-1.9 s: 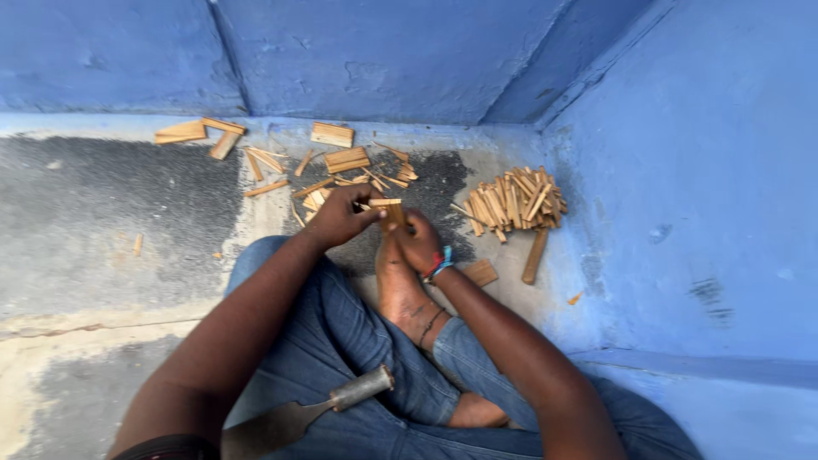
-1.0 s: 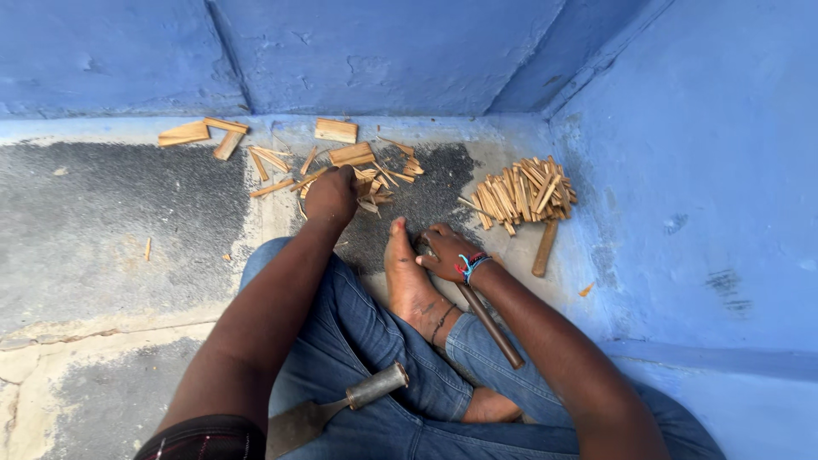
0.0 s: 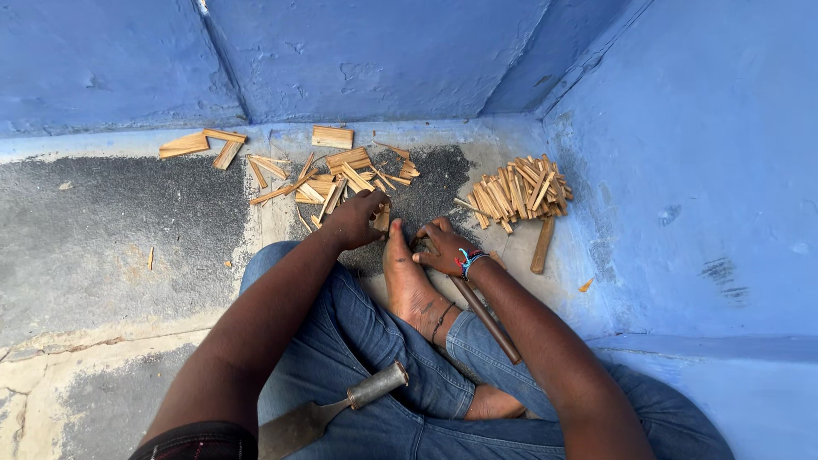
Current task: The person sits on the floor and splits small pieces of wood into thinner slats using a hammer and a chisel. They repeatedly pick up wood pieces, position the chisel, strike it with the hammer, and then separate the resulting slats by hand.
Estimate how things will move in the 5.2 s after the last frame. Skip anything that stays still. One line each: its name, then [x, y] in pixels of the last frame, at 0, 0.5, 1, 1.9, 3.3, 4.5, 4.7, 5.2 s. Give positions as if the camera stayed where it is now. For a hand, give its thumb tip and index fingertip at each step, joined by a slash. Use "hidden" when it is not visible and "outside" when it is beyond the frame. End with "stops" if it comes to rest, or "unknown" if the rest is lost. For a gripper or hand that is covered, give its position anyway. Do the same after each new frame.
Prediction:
claw hammer: [472, 300] [470, 298] [471, 300] [472, 298] [485, 206] [489, 142] [553, 130] [485, 140]
wide-bladed chisel: [335, 409] [335, 409] [335, 409] [335, 409] [376, 282] [369, 169] [383, 177] [357, 158]
small wood piece that splits into slats: [381, 217] [380, 222] [381, 223] [376, 232] [365, 224] stops
left hand: [383, 239]/[387, 205] [381, 241]/[385, 209] [383, 236]/[393, 213] [370, 233]/[373, 220] [362, 308]/[363, 273] [390, 159]/[374, 165] [402, 170]/[381, 176] [381, 146]/[371, 160]
right hand: [416, 260]/[421, 235] [416, 261]/[420, 233] [416, 260]/[422, 234] [416, 260]/[422, 234] [474, 183]/[478, 165] [487, 259]/[489, 256] [504, 248]/[507, 241] [500, 252]/[502, 235]

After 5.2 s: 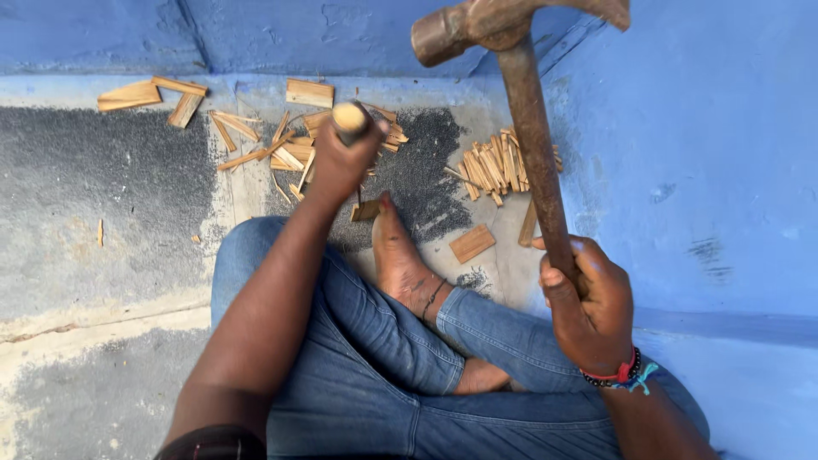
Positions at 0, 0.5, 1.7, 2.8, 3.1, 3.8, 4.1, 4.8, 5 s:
claw hammer: [530, 134] [463, 184] [458, 178] [455, 196] [497, 168] [456, 184] [483, 169] [652, 147] [667, 152]
wide-bladed chisel: [351, 132] [385, 156] [330, 151] [377, 164] [377, 161] [318, 147] [366, 148] [381, 146] [373, 157]
left hand: [387, 123]/[373, 139] [415, 156]/[404, 151] [358, 133]/[350, 143] [407, 164]/[400, 156] [407, 160]/[387, 166] [339, 120]/[329, 127] [402, 140]/[383, 148] [412, 142]/[393, 143] [409, 157]/[387, 161]
right hand: [544, 267]/[540, 243] [517, 270]/[526, 242] [507, 270]/[515, 243] [512, 281]/[518, 249] [521, 270]/[532, 240] [503, 281]/[507, 252] [517, 277]/[518, 251] [581, 275]/[579, 256] [585, 279]/[590, 254]

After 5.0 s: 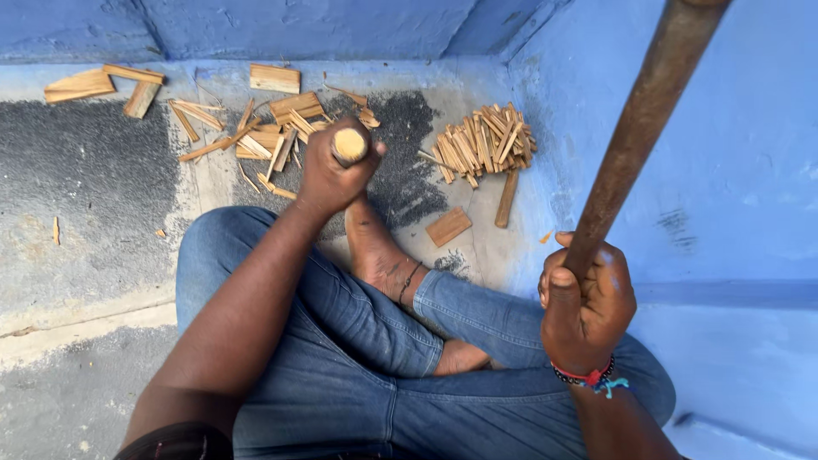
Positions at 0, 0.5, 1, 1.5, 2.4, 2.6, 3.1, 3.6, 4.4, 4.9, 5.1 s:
claw hammer: [635, 134] [427, 175] [427, 181] [463, 150] [416, 183] [432, 174] [443, 155] [423, 176] [462, 147] [442, 150] [454, 148]
wide-bladed chisel: [349, 149] [342, 149] [346, 153] [342, 146] [353, 158] [345, 149] [347, 144] [346, 147] [338, 150] [315, 131] [347, 153]
left hand: [383, 148]/[361, 154] [376, 144]/[361, 145] [374, 151]/[368, 144] [376, 142]/[355, 149] [380, 154]/[373, 145] [375, 144]/[370, 135] [377, 133]/[363, 133] [372, 144]/[367, 144] [375, 141]/[360, 147] [351, 111]/[337, 125] [383, 139]/[363, 148]
right hand: [559, 265]/[564, 240] [488, 260]/[499, 226] [479, 262]/[487, 232] [496, 260]/[499, 231] [476, 263]/[482, 225] [481, 261]/[491, 227] [488, 254]/[504, 224] [484, 262]/[493, 227] [494, 261]/[502, 229] [484, 263]/[491, 232] [490, 260]/[497, 229]

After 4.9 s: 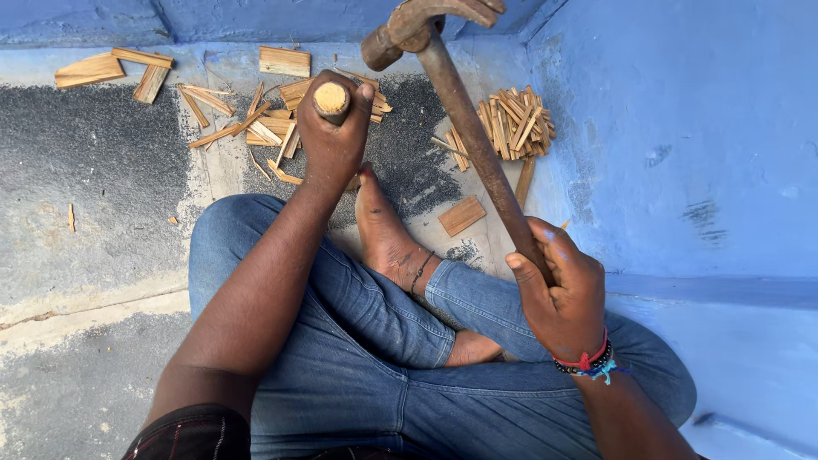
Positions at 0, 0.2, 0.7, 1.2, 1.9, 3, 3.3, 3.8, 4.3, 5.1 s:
claw hammer: [470, 132] [482, 130] [556, 123] [537, 107] [485, 27] [507, 133] [471, 147] [464, 172] [452, 178] [439, 217]
wide-bladed chisel: [332, 107] [365, 132] [376, 111] [411, 122] [411, 116] [386, 112] [348, 112] [308, 103] [325, 157] outside
small wood piece that splits into slats: [353, 183] [353, 183] [353, 183] [353, 183] [353, 183] [353, 183] [353, 183] [353, 183] [398, 196] [482, 368]
left hand: [371, 86]/[356, 101] [405, 118]/[383, 126] [412, 112]/[392, 113] [440, 131]/[425, 123] [443, 126]/[429, 128] [421, 111]/[401, 118] [388, 103]/[373, 110] [350, 79]/[338, 92] [343, 125]/[330, 122] unknown
right hand: [509, 254]/[518, 221] [516, 251]/[525, 218] [549, 239]/[571, 214] [433, 173]/[438, 149] [419, 180]/[421, 152] [528, 231]/[551, 195] [506, 237]/[515, 204] [489, 237]/[488, 215] [493, 230]/[498, 203] [456, 224]/[415, 257]

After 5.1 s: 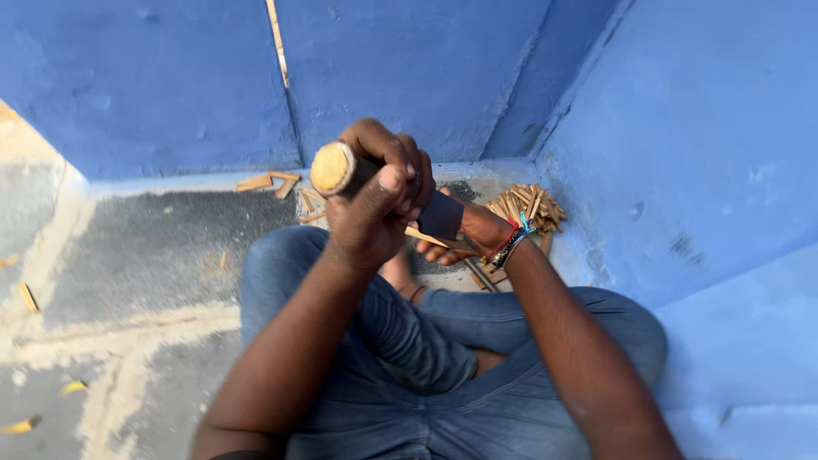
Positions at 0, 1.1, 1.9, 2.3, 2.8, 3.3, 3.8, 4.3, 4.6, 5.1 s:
wide-bladed chisel: [390, 192] [388, 148] hidden hidden hidden hidden hidden hidden hidden hidden
small wood piece that splits into slats: [432, 239] [441, 210] [444, 192] [452, 194] [440, 200] [434, 198] [432, 194] [432, 189] [410, 177] [432, 188]
left hand: [393, 174]/[394, 180] [342, 100]/[350, 109] [380, 307]/[383, 306] [437, 192]/[427, 177] [436, 184]/[442, 196] [438, 190]/[440, 188] [438, 193]/[435, 191] [437, 190]/[437, 187] [420, 175]/[419, 173] [440, 190]/[437, 187]
right hand: [443, 199]/[421, 231] [428, 223]/[422, 219] [432, 190]/[425, 187] [435, 196]/[436, 184] [430, 202]/[443, 187] [465, 181]/[449, 184] [456, 183]/[449, 180] [446, 180]/[447, 178] [487, 166]/[483, 171] [441, 182]/[440, 183]

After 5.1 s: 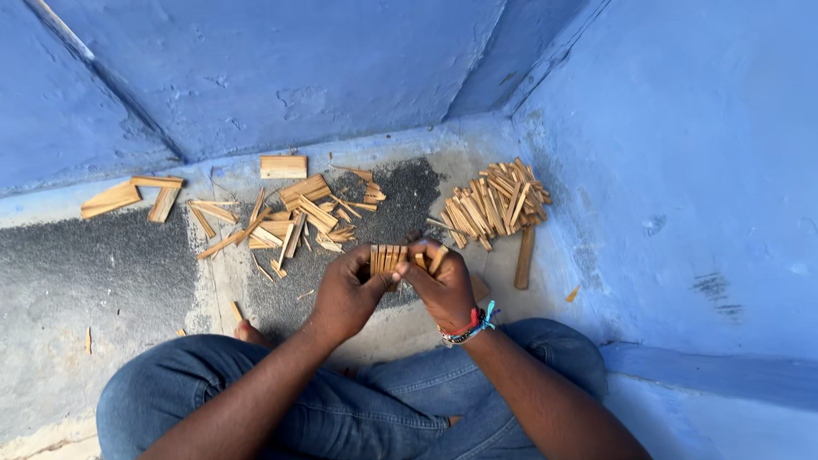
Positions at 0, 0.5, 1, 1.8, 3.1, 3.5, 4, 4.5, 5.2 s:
small wood piece that splits into slats: [389, 261] [390, 259] [383, 263] [413, 261] [432, 274] [409, 294] [410, 294] [397, 283] [407, 286]
left hand: [401, 273]/[395, 265] [402, 276]/[400, 264] [396, 272]/[397, 263] [398, 279]/[401, 281] [382, 271]/[414, 289] [366, 266]/[405, 275] [371, 267]/[415, 272] [408, 279]/[399, 267] [425, 295]/[414, 275]
right hand: [400, 265]/[398, 261] [425, 251]/[414, 245] [443, 238]/[430, 240] [401, 265]/[401, 263] [411, 268]/[422, 252] [379, 301]/[392, 271] [383, 302]/[389, 291] [417, 259]/[388, 267] [439, 249]/[407, 254]

